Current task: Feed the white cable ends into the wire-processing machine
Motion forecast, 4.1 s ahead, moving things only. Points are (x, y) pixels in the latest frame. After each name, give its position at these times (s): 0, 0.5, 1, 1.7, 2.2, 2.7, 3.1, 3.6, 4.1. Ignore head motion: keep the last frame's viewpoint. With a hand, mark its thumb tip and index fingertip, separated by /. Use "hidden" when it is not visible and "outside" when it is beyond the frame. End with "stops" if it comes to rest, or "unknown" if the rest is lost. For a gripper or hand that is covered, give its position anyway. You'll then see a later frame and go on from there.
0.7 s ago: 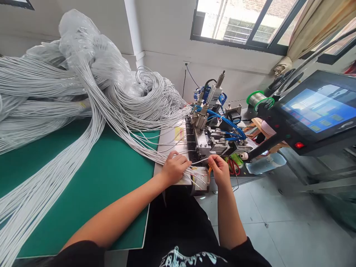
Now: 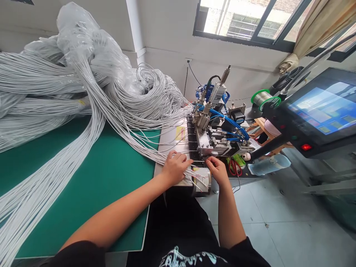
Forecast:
right hand: (206, 161)/(207, 166) (205, 161)/(207, 166) (212, 169)/(210, 171) (212, 165)/(211, 168) (212, 166)/(211, 168) (211, 167)/(211, 169) (210, 164)/(210, 165) (209, 161)/(207, 163) (207, 161)/(208, 166)

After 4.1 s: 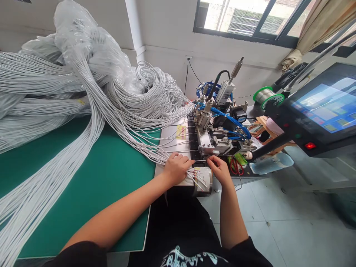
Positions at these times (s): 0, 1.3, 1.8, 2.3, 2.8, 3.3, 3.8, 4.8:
white cable: hidden (198, 176) (203, 165) (202, 165) (201, 162) (202, 161) (201, 161) hidden
right hand: (208, 160)/(209, 165) (203, 181)/(204, 183) (212, 164)/(212, 168) (210, 162)/(209, 165) (208, 160)/(208, 164) (207, 159)/(209, 165) (207, 159)/(209, 165) (213, 162)/(212, 167)

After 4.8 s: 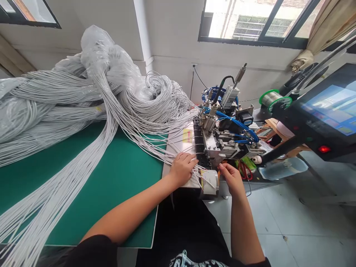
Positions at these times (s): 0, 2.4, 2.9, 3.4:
small bunch of white cables: (142, 145) (160, 155) (161, 157) hidden
left hand: (189, 168)/(197, 161) (83, 183)/(53, 178) (80, 184)/(54, 179) (82, 182)/(59, 176)
right hand: (219, 165)/(219, 170) (190, 178)/(183, 169) (188, 178)/(182, 169) unknown

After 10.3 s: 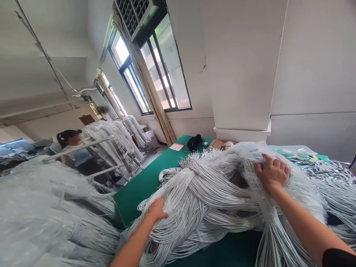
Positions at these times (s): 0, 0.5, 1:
looped bundle of white cables: (181, 197) (190, 209) (193, 225)
plastic-wrapped cable bundle: (270, 174) (266, 175) (257, 175)
left hand: (168, 215)/(163, 205) (192, 248)/(193, 245) outside

